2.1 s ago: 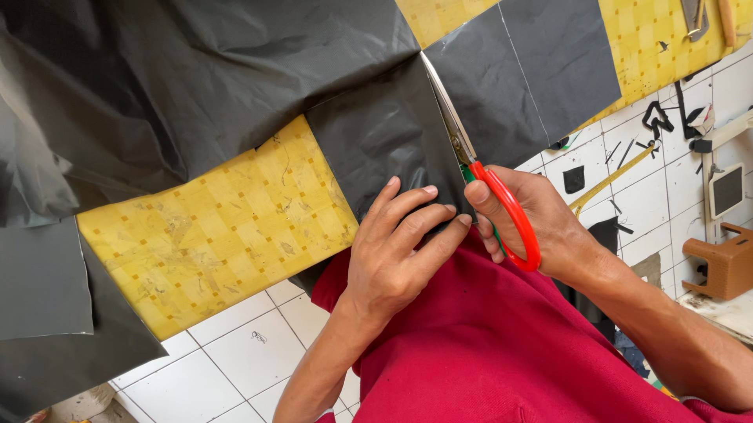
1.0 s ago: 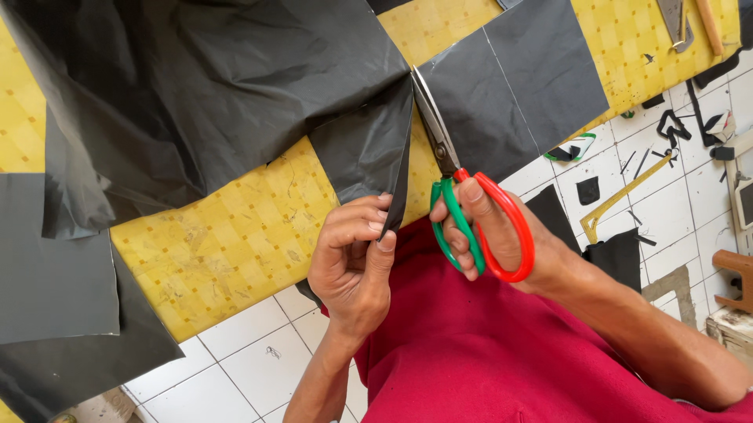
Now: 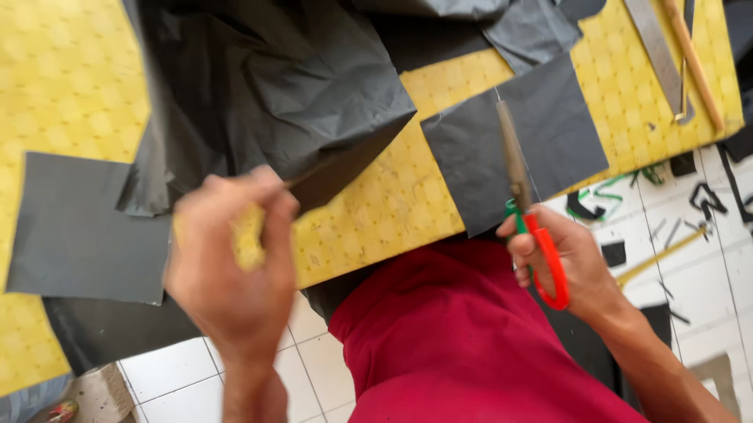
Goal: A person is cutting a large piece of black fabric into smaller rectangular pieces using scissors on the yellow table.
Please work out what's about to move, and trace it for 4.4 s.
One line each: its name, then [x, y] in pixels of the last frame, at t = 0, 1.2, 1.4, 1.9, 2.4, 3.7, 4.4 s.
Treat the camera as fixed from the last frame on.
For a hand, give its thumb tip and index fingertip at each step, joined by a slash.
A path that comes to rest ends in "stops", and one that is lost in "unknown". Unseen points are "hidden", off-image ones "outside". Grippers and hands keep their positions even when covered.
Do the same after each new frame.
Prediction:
scissors with red and green handles: [526, 211] [625, 117] [626, 112] [623, 123] [630, 118] [523, 282] [534, 268]
large crumpled black fabric sheet: [265, 100] outside outside outside hidden hidden hidden
black fabric rectangle with a white center line: [513, 143] [513, 143] [513, 143] [513, 143] [513, 143] [466, 174] [464, 167]
left hand: [285, 195]/[274, 192] outside outside outside unknown
right hand: [514, 239]/[507, 244] [627, 130]/[584, 152] [630, 126]/[586, 150] [625, 139]/[581, 159] [645, 132]/[585, 150] [535, 306]/[505, 313] [548, 286]/[523, 301]

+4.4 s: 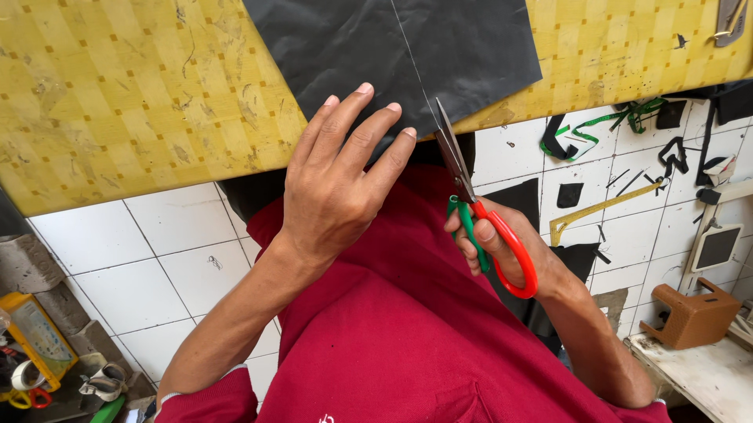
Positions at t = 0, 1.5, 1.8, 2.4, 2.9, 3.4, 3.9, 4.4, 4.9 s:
scissors with red and green handles: [473, 202] [468, 202] [469, 204] [463, 195] [458, 186] [455, 178] [453, 175] [448, 168] [445, 165]
left hand: [397, 138]/[410, 143] [393, 136]/[407, 138] [393, 135]/[406, 140] [394, 136]/[409, 139] [392, 140]/[408, 142] [392, 144]/[408, 143] [390, 148]/[406, 147] [395, 151]/[405, 149] [397, 156]/[403, 153]
right hand: [481, 227]/[452, 237] [467, 231]/[449, 240] [466, 229]/[451, 240] [459, 222]/[445, 233] [456, 214]/[441, 227] [451, 206]/[436, 222] [448, 201]/[433, 217] [441, 194]/[429, 213] [436, 188]/[425, 208]

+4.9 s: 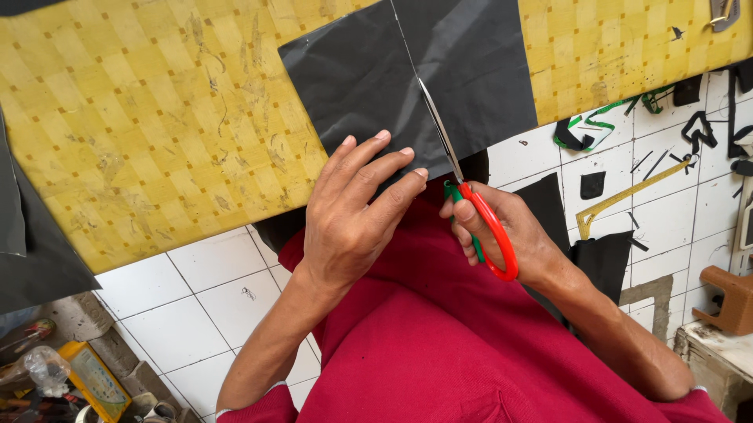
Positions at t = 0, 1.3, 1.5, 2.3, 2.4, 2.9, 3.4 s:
scissors with red and green handles: [461, 183] [452, 185] [452, 182] [449, 172] [447, 173] [452, 171] [461, 184]
black fabric rectangle with a white center line: [418, 80] [419, 97] [421, 99] [419, 106] stops
left hand: [415, 185]/[421, 181] [413, 205]/[420, 199] [415, 208]/[422, 202] [411, 209]/[420, 210] [411, 209]/[419, 209] [412, 171]/[408, 141] [399, 122]/[387, 88]
right hand: [455, 207]/[447, 226] [445, 212]/[436, 229] [444, 207]/[434, 227] [442, 195]/[454, 229] [441, 196]/[454, 228] [449, 195]/[440, 218] [467, 206]/[443, 232]

